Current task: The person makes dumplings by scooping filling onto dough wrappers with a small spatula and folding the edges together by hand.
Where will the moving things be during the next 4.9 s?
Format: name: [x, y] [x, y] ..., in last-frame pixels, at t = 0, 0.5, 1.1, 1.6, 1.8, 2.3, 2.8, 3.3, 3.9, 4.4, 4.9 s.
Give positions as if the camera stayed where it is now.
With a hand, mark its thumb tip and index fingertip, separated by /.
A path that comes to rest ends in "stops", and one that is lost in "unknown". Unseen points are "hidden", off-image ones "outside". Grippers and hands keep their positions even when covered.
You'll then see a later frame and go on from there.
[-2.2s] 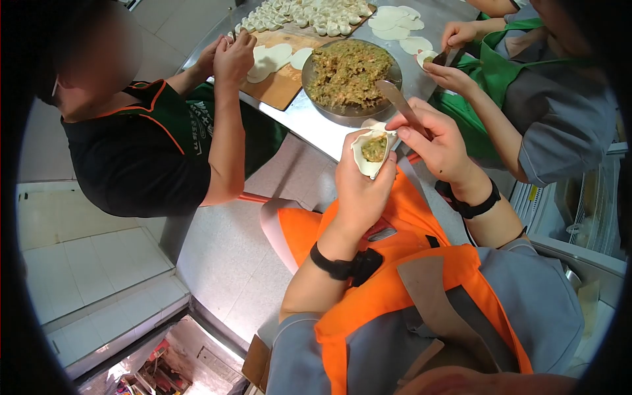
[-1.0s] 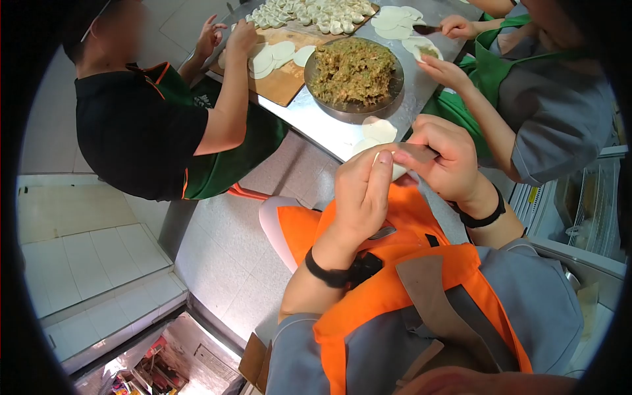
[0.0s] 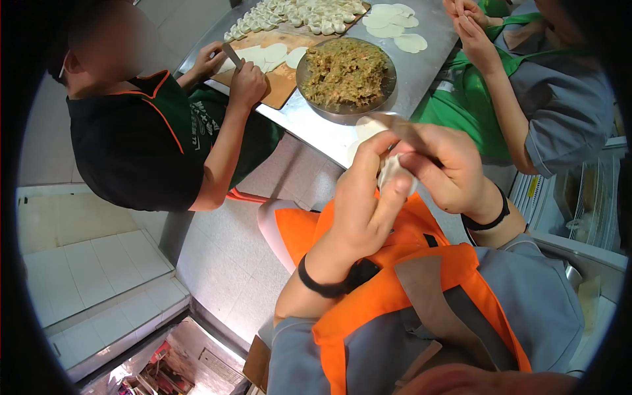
small metal spatula: [400, 129] [428, 136] [379, 13] [328, 19] [341, 15] [429, 66] [377, 120] [375, 131] [394, 114] [380, 97] [360, 116]
dumpling wrapper with filling: [393, 173] [402, 153] [378, 44] [337, 24] [337, 21] hidden hidden hidden hidden hidden hidden
round dumpling wrapper: [361, 151] [361, 151] [361, 151] [361, 151] [361, 151] [368, 152] [362, 161] [363, 166] [378, 158] [354, 146] [353, 127]
left hand: [402, 169]/[394, 133] [391, 166]/[385, 157] [357, 122]/[349, 112] [325, 137]/[328, 138] [331, 139]/[332, 139] [359, 152]/[352, 144] [353, 161]/[349, 156] [359, 159]/[356, 143] [362, 154]/[360, 151] [353, 135]/[362, 132] [330, 107]/[349, 108]
right hand: [405, 154]/[400, 150] [416, 150]/[411, 141] [387, 32]/[387, 37] [335, 22]/[337, 21] [341, 16]/[344, 16] [425, 86]/[423, 90] [377, 138]/[372, 137] [374, 157]/[371, 161] [392, 143]/[390, 141] [402, 105]/[393, 97] [382, 127]/[370, 121]

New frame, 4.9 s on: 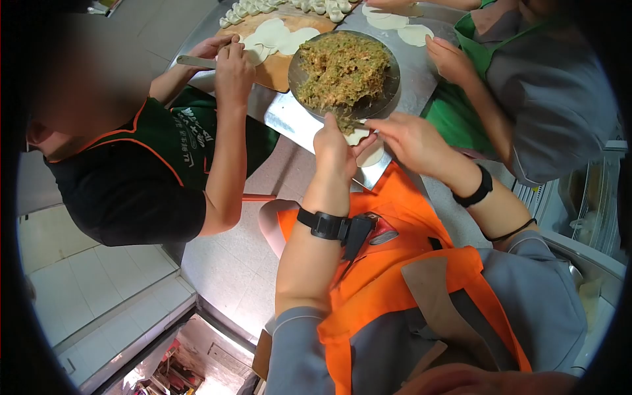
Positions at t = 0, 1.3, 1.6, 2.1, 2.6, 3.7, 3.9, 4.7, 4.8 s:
small metal spatula: [361, 124] [377, 165] [378, 188] [440, 140] [428, 196] [413, 190] [436, 150] hidden hidden
round dumpling wrapper: [354, 133] [344, 159] [372, 165] [382, 208] [393, 222] [393, 221] [400, 188] [333, 13] [321, 15]
left hand: [327, 113]/[349, 112] [319, 155]/[344, 137] [346, 163]/[371, 151] [408, 210]/[389, 184] [398, 214]/[406, 187] [401, 218]/[390, 171] [384, 199]/[378, 190] [358, 143]/[345, 128] [362, 145]/[349, 129]
right hand: [386, 137]/[373, 129] [404, 170]/[402, 168] [399, 180]/[399, 171] [410, 185]/[406, 176] [405, 209]/[411, 205] [400, 209]/[401, 208] [412, 177]/[408, 178] [335, 9]/[339, 8] [320, 9]/[324, 7]

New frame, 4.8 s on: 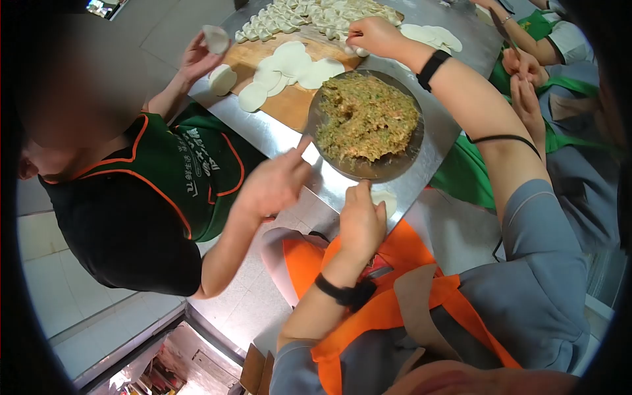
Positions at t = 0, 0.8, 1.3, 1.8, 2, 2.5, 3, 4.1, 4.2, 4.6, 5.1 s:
small metal spatula: hidden [418, 196] [437, 217] [426, 225] [444, 214] [443, 219] [436, 225] [433, 226] [433, 226] [441, 222] [425, 181]
round dumpling wrapper: [383, 202] [403, 221] [402, 234] [405, 218] [387, 223] [392, 221] [391, 228] [386, 235] [387, 236] [396, 235] [374, 220]
left hand: [379, 203]/[369, 185] [399, 232]/[398, 225] [405, 261]/[419, 249] [391, 240]/[402, 231] [392, 240]/[412, 229] [408, 255]/[411, 243] [413, 268]/[416, 253] [412, 271]/[416, 261] [413, 272]/[417, 263] [403, 268]/[418, 257] [389, 236]/[394, 228]
right hand: [350, 41]/[354, 38] [420, 224]/[418, 228] [427, 251]/[422, 249] [422, 254]/[420, 246] [431, 244]/[430, 240] [428, 251]/[428, 248] [424, 260]/[424, 253] [425, 261]/[422, 261] [425, 262]/[422, 260] [426, 259]/[423, 253] [441, 198]/[438, 188]

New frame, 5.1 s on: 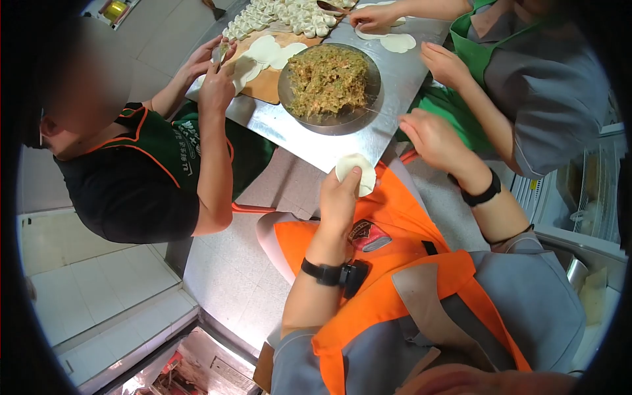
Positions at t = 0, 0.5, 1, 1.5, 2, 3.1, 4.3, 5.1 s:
small metal spatula: [385, 114] [364, 102] [333, 140] [355, 148] [370, 111] hidden [354, 156] [374, 175]
round dumpling wrapper: [355, 174] [340, 169] [325, 139] [321, 147] [334, 140] [300, 166] [347, 184] [348, 202]
left hand: [358, 168]/[364, 162] [334, 163]/[344, 155] [300, 137]/[326, 122] [297, 138]/[324, 129] [312, 127]/[337, 126] [280, 163]/[300, 150] [334, 173]/[358, 171] [352, 198]/[356, 174]
right hand: [405, 126]/[401, 119] [384, 105]/[374, 101] [364, 154]/[348, 141] [383, 153]/[374, 150] [398, 122]/[387, 113] [401, 146]/[395, 138] [365, 169]/[361, 165] [359, 189]/[369, 187]

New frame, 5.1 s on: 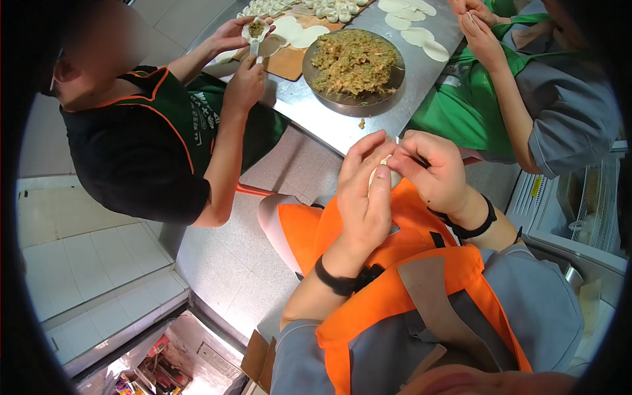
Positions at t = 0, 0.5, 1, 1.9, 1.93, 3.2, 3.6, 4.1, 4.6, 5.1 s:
small metal spatula: [407, 148] [367, 152] [384, 143] [380, 28] [376, 14] [434, 43] [374, 117] [375, 135] [385, 89] [369, 113]
round dumpling wrapper: [380, 172] [393, 201] [382, 179] [377, 63] [375, 49] hidden hidden hidden hidden hidden
round dumpling wrapper: [436, 51] [436, 51] [436, 51] [436, 51] [436, 51] [429, 63] [385, 151] [358, 141] [351, 127] [364, 114]
left hand: [386, 167]/[389, 145] [376, 171]/[405, 178] [366, 158]/[379, 144] [356, 108]/[352, 94] [352, 109]/[349, 96] [373, 148]/[381, 149] [369, 143]/[385, 138] [351, 131]/[352, 142] [339, 122]/[352, 119] [341, 100]/[360, 100]
right hand: [391, 160]/[401, 159] [390, 178]/[383, 173] [387, 168]/[375, 164] [381, 50]/[382, 56] [378, 37]/[378, 42] [431, 56]/[439, 58] [396, 138]/[390, 136] [395, 140]/[387, 137] [410, 100]/[399, 90] [396, 125]/[385, 119]

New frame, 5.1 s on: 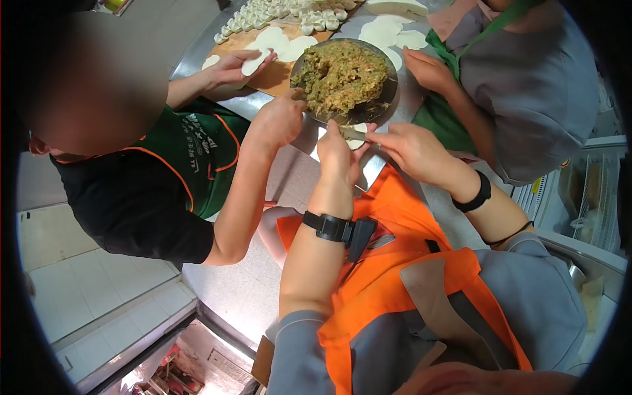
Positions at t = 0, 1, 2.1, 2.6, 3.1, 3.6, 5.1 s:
small metal spatula: [359, 134] [358, 150] [408, 140] [412, 194] [372, 218] [411, 155] [374, 17]
round dumpling wrapper: [354, 136] [340, 134] [360, 198] [387, 227] [376, 267] [371, 212] hidden
left hand: [331, 120]/[350, 117] [318, 131]/[342, 120] [383, 193]/[375, 177] [374, 203]/[405, 207] [361, 242]/[376, 211] [364, 218]/[350, 197] [330, 170]/[336, 170]
right hand: [388, 146]/[376, 140] [388, 154]/[380, 157] [383, 177]/[382, 170] [388, 204]/[394, 193] [370, 230]/[370, 214] [386, 190]/[385, 190] [381, 29]/[385, 33]

